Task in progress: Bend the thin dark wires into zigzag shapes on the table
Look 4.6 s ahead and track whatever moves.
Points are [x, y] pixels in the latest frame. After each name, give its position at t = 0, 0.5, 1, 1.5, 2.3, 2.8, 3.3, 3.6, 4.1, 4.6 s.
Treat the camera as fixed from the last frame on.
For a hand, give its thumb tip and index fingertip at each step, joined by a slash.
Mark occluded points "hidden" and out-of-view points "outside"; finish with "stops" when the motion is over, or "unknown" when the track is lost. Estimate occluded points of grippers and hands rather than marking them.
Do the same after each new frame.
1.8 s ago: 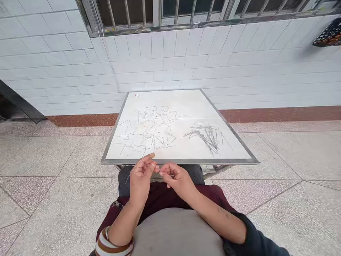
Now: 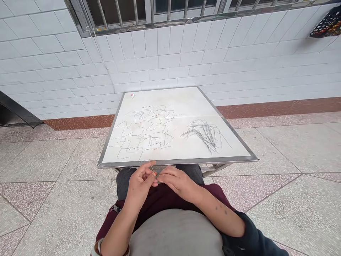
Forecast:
thin dark wire: [157, 178] [157, 177] [161, 175] [164, 174] [163, 175] [159, 179] [157, 178] [157, 182] [156, 181] [158, 185]
left hand: [157, 172]/[156, 163] [159, 174]/[158, 166] [158, 171]/[156, 162] [161, 175]/[159, 164] [160, 175]/[157, 165] [160, 182]/[164, 184] [159, 182]/[163, 186] [158, 182]/[163, 179] [157, 181]/[162, 177] [162, 186]/[156, 168]
right hand: [164, 181]/[157, 183] [164, 181]/[158, 187] [170, 172]/[165, 173] [170, 168]/[169, 166] [169, 168]/[169, 168] [158, 171]/[155, 166] [157, 173]/[154, 175] [157, 173]/[154, 173] [156, 171]/[153, 171] [157, 169]/[154, 170]

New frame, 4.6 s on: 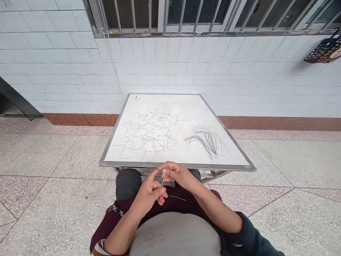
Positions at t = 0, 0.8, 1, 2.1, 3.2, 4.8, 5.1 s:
thin dark wire: [163, 185] [162, 146] [158, 132] hidden hidden hidden hidden
left hand: [167, 186]/[160, 168] [147, 177]/[147, 171] [142, 182]/[142, 179] [142, 180]/[141, 177] [147, 179]/[143, 177] [145, 182]/[143, 178] unknown
right hand: [163, 170]/[159, 170] [163, 146]/[160, 146] [159, 133]/[157, 134] [164, 140]/[160, 140] [207, 138]/[205, 138] [212, 128]/[211, 130] [213, 123]/[211, 124]

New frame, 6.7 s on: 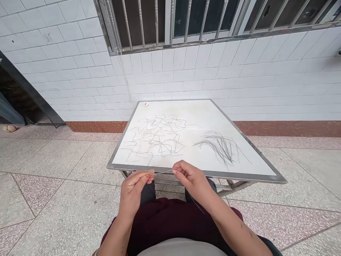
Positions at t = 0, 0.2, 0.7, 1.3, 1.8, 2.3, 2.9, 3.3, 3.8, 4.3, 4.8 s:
thin dark wire: [174, 173] [179, 168] [171, 184] [164, 182] [160, 183] [155, 184] [155, 187] [156, 188] stops
left hand: [148, 176]/[153, 172] [134, 171]/[136, 167] [161, 177]/[163, 172] [159, 174]/[157, 169] [155, 172]/[152, 165] [150, 173]/[146, 165] [151, 176]/[150, 170] [150, 177]/[151, 172] stops
right hand: [175, 172]/[175, 175] [179, 168]/[179, 171] [167, 179]/[166, 179] [166, 184]/[163, 180] [162, 187]/[159, 182] [159, 190]/[157, 188] [158, 189]/[156, 191] [159, 189]/[158, 189] [160, 189]/[159, 190] [159, 193]/[156, 190] [161, 192]/[157, 190]

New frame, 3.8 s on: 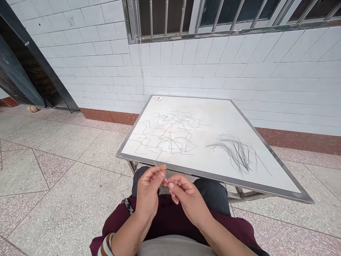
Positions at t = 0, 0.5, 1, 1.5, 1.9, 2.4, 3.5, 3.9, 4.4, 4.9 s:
thin dark wire: [166, 182] [165, 183] [166, 184] [168, 184] [169, 182] [170, 178] [176, 177] [174, 175] [171, 176] [170, 175]
left hand: [164, 172]/[164, 168] [162, 171]/[162, 166] [163, 172]/[164, 165] [165, 173]/[168, 167] [168, 174]/[171, 168] [168, 174]/[170, 167] [174, 176]/[170, 164] [172, 173]/[170, 164] [171, 176]/[171, 166] [168, 175]/[167, 165]
right hand: [170, 184]/[169, 185] [168, 188]/[166, 184] [170, 187]/[166, 184] [173, 187]/[166, 186] [178, 186]/[170, 187] [176, 182]/[171, 182] [181, 173]/[178, 173] [181, 172]/[178, 173] [179, 176]/[176, 176] [180, 171]/[178, 172]

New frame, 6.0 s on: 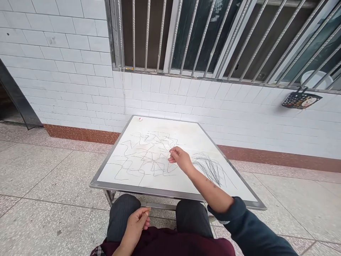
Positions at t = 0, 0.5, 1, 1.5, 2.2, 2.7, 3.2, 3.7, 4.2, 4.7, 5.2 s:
thin dark wire: [170, 154] [162, 155] hidden hidden hidden hidden hidden hidden hidden hidden hidden
thin dark wire: hidden hidden hidden hidden hidden [210, 171] [173, 202] [166, 210] [169, 201] stops
left hand: [150, 211]/[152, 211] [150, 211]/[151, 212] [150, 210]/[151, 210] [151, 210]/[149, 206] [152, 210]/[149, 205] [154, 211]/[151, 207] [164, 185]/[163, 178] [162, 193]/[161, 187] [167, 197]/[165, 188] stops
right hand: [171, 152]/[170, 153] [163, 151]/[165, 153] [161, 155]/[161, 156] [197, 168]/[194, 167] [209, 178]/[207, 179] [210, 175]/[207, 174] [180, 209]/[179, 213] [172, 215]/[169, 209] [176, 206]/[173, 204] stops

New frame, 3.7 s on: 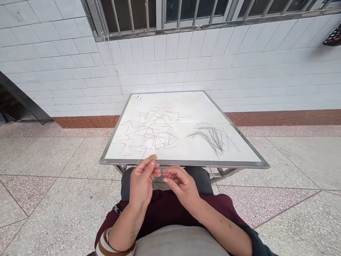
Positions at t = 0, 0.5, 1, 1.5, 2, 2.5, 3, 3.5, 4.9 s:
thin dark wire: [160, 176] [163, 169] [163, 169] [163, 169] [162, 169] [163, 174] [163, 175] [162, 174] [162, 171]
left hand: [155, 162]/[155, 158] [160, 165]/[159, 159] [162, 165]/[159, 159] [160, 166]/[159, 160] [159, 166]/[157, 160] [158, 168]/[158, 161] [161, 172]/[161, 164] stops
right hand: [166, 179]/[163, 175] [170, 172]/[168, 170] [171, 172]/[168, 170] [170, 170]/[168, 169] [170, 172]/[168, 170] [168, 174]/[165, 175] [166, 177]/[164, 180] [165, 175]/[164, 177] [171, 171]/[164, 169]

